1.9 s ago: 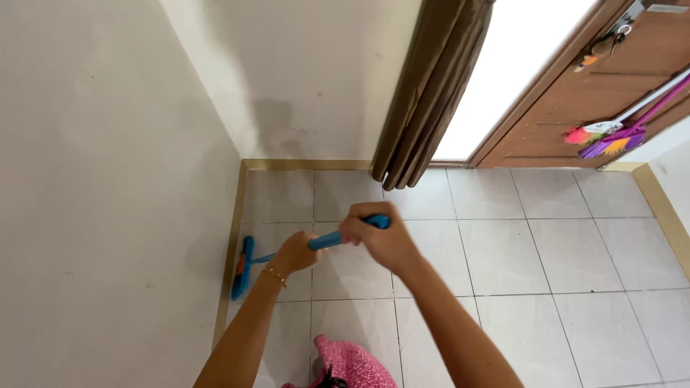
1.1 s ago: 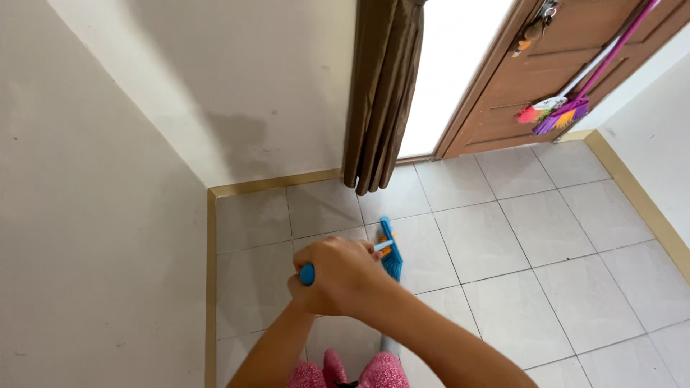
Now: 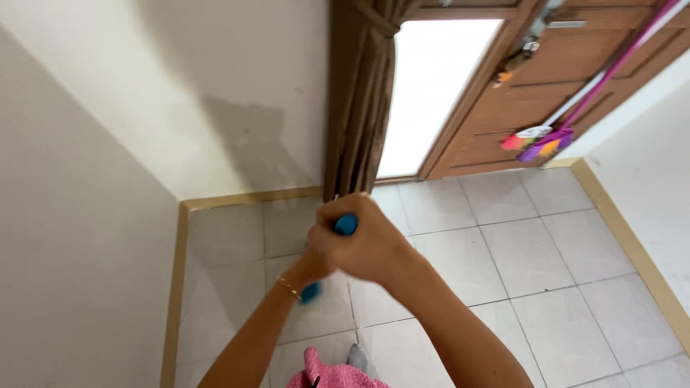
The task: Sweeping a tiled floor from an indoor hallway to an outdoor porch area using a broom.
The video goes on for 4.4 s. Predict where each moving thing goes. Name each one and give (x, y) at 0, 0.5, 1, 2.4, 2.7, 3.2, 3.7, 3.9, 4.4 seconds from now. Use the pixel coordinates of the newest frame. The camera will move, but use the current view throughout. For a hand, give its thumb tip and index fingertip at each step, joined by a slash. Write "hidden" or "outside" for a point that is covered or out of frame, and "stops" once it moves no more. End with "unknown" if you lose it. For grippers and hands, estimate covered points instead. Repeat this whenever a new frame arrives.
blue broom with blue and orange bristles: (321, 264) (382, 219) (257, 236) (311, 143) (241, 162) (282, 131) (367, 126) (393, 127) (466, 329)
left hand: (355, 245)/(352, 242) (359, 225)/(371, 219) (259, 238)/(255, 244) (329, 164)/(323, 168) (249, 182)/(242, 190) (294, 154)/(292, 155) (371, 136)/(378, 141) (400, 139)/(405, 145) (451, 378)/(450, 375)
right hand: (317, 230)/(329, 245) (349, 236)/(359, 239) (277, 215)/(286, 224) (284, 83)/(305, 100) (255, 120)/(257, 127) (288, 90)/(291, 96) (321, 114)/(323, 117) (358, 116)/(366, 120) (531, 261)/(510, 296)

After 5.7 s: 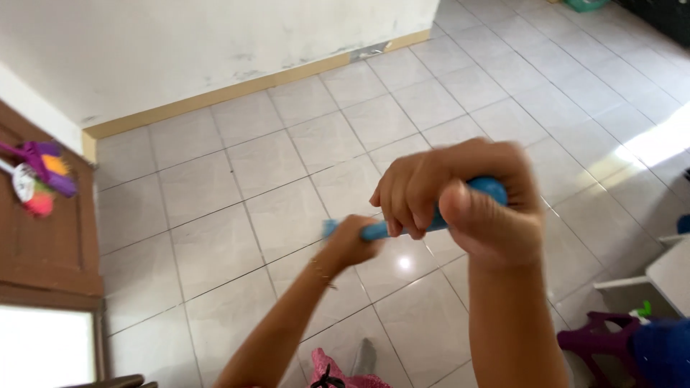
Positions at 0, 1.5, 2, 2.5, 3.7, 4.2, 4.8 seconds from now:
blue broom with blue and orange bristles: (370, 232) (348, 176) (349, 165) (296, 173) (303, 112) (247, 138) (328, 49)
left hand: (382, 238)/(377, 242) (355, 194)/(345, 202) (366, 168)/(366, 170) (308, 193)/(301, 198) (326, 134)/(317, 123) (262, 170)/(252, 171) (345, 86)/(337, 90)
right hand: (457, 194)/(434, 226) (418, 81)/(428, 111) (324, 142)/(349, 144) (337, 110)/(341, 123) (263, 60)/(275, 76) (267, 83)/(268, 92) (289, 5)/(309, 20)

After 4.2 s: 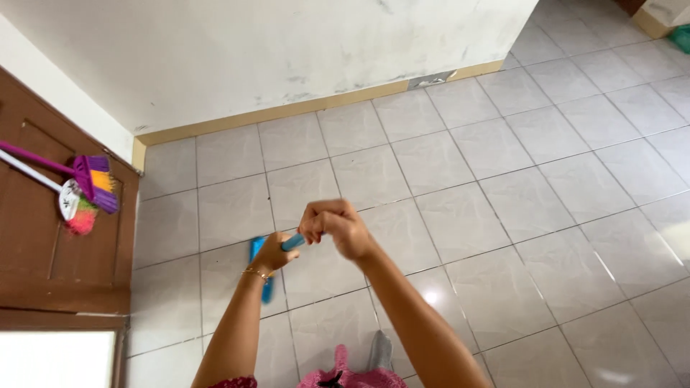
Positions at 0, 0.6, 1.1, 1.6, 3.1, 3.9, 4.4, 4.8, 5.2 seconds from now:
blue broom with blue and orange bristles: (288, 245) (406, 169) (377, 163) (350, 159) (317, 65) (301, 68) (267, 87) (343, 21) (358, 46)
left hand: (299, 255)/(288, 256) (415, 191)/(404, 194) (377, 188)/(361, 191) (351, 183)/(342, 188) (343, 109)/(330, 115) (319, 109)/(309, 112) (276, 124)/(269, 127) (360, 67)/(349, 64) (372, 77)/(371, 66)
right hand: (322, 223)/(322, 235) (370, 153)/(394, 171) (426, 92)/(432, 114) (409, 96)/(409, 114) outside outside (296, 27)/(294, 37) outside outside

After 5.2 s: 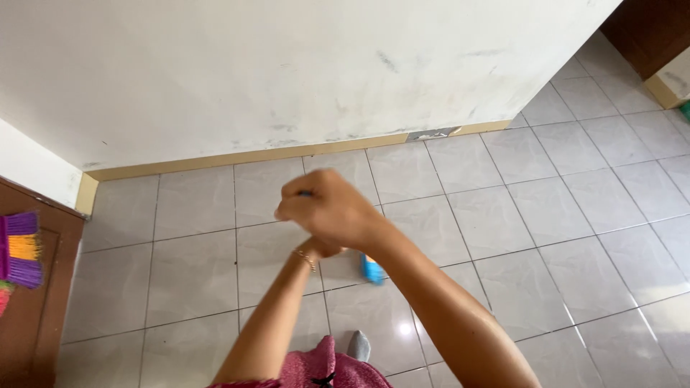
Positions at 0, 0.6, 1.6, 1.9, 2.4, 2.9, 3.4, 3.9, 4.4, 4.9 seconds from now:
blue broom with blue and orange bristles: (340, 235) (257, 240) (380, 183) (322, 207) (349, 175) (378, 170) (296, 165) (261, 179) (338, 138) (305, 136)
left hand: (360, 233)/(360, 214) (264, 249)/(257, 255) (382, 202)/(368, 206) (319, 225)/(310, 228) (345, 192)/(337, 199) (383, 179)/(380, 173) (302, 192)/(291, 194) (263, 198)/(258, 202) (352, 137)/(364, 134) (316, 170)/(307, 171)
right hand: (283, 210)/(301, 224) (298, 216)/(295, 230) (423, 133)/(429, 148) (369, 170)/(364, 181) (405, 131)/(399, 145) (368, 130)/(377, 140) (330, 113)/(324, 124) (312, 142)/(306, 156) (298, 103)/(303, 115) (340, 71)/(335, 81)

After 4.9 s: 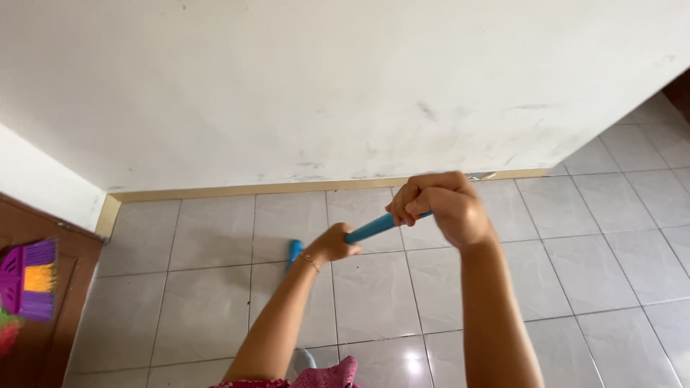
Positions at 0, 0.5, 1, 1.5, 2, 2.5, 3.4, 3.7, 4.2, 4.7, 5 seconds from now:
blue broom with blue and orange bristles: (355, 236) (335, 225) (348, 204) (276, 199) (372, 128) (399, 112) (345, 132) (405, 89) (366, 75) (265, 64) (183, 93)
left hand: (356, 251)/(346, 253) (334, 239)/(327, 241) (371, 206)/(371, 210) (283, 214)/(278, 218) (382, 156)/(372, 156) (396, 152)/(385, 151) (334, 163)/(329, 165) (402, 129)/(392, 129) (377, 104)/(372, 110) (284, 104)/(269, 107) (214, 130)/(202, 135)
right hand: (421, 207)/(412, 217) (423, 198)/(410, 206) (320, 198)/(323, 205) (322, 170)/(319, 180) (355, 41)/(359, 62) (413, 29)/(423, 44) (399, 89)/(395, 102) outside/(427, 19) outside/(357, 8) outside outside/(175, 8)

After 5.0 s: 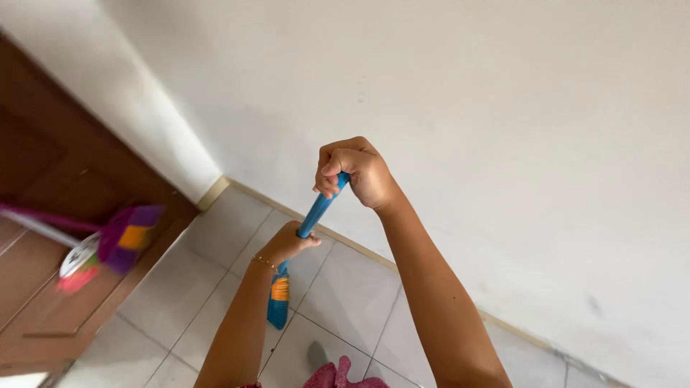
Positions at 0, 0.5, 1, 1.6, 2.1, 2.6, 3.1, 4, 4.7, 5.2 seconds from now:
blue broom with blue and orange bristles: (305, 230) (210, 186) (201, 204) (138, 275) (169, 193) (201, 180) (195, 213) (163, 165) (121, 185) (117, 138)
left hand: (322, 242)/(307, 246) (255, 187)/(243, 204) (243, 207)/(236, 216) (172, 280)/(167, 287) (206, 200)/(201, 209) (230, 188)/(219, 182) (217, 231)/(208, 234) (202, 170)/(190, 165) (160, 206)/(156, 210) (155, 143)/(155, 138)
right hand: (336, 165)/(342, 182) (113, 124)/(142, 140) (101, 176)/(131, 175) (113, 220)/(132, 227) (35, 150)/(75, 157) (115, 149)/(143, 151) (192, 143)/(195, 152) (65, 128)/(100, 131) (86, 97)/(109, 111) outside/(29, 114)

